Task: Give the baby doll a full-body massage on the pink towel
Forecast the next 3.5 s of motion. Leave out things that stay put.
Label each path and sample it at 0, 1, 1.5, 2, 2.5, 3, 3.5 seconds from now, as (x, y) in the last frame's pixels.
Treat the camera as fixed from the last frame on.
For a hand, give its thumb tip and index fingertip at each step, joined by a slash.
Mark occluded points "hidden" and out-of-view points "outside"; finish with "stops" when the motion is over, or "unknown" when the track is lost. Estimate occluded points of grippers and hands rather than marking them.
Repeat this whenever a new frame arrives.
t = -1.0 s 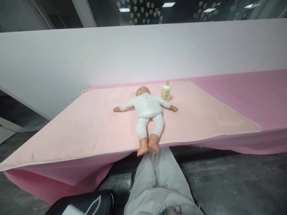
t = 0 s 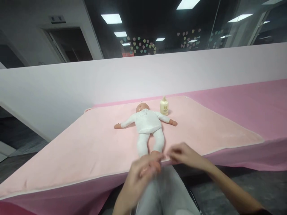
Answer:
right hand: (168, 155)/(169, 160) (149, 130)/(148, 126) (149, 121)/(148, 120) (151, 117)/(149, 118) (148, 118)/(147, 118) (148, 113)/(149, 113) (148, 107)/(149, 108)

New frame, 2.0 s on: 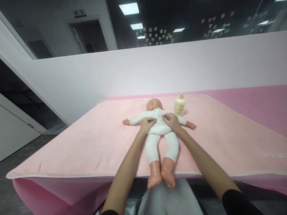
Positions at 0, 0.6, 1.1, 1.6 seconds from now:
left hand: (157, 121)/(157, 119) (155, 115)/(154, 110) (154, 116)/(154, 116) (146, 114)/(146, 114)
right hand: (164, 117)/(162, 117) (160, 116)/(159, 116) (161, 111)/(161, 111) (161, 104)/(161, 106)

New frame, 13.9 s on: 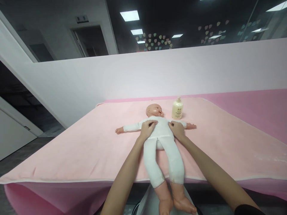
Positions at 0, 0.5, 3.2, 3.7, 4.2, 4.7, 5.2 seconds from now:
left hand: (155, 123)/(159, 122) (153, 119)/(153, 117) (151, 108)/(147, 105) (149, 107)/(148, 105) (151, 107)/(149, 104) stops
right hand: (170, 123)/(171, 128) (169, 113)/(167, 118) (155, 107)/(155, 108) (155, 107)/(155, 107) stops

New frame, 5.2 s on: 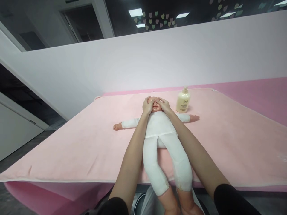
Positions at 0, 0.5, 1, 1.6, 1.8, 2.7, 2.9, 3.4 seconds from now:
left hand: (153, 100)/(151, 97) (153, 100)/(150, 97) (148, 99)/(150, 97) (147, 99)/(150, 97) (150, 98)/(150, 97) (147, 100)/(148, 99) (139, 103)/(140, 101) (153, 99)/(151, 95)

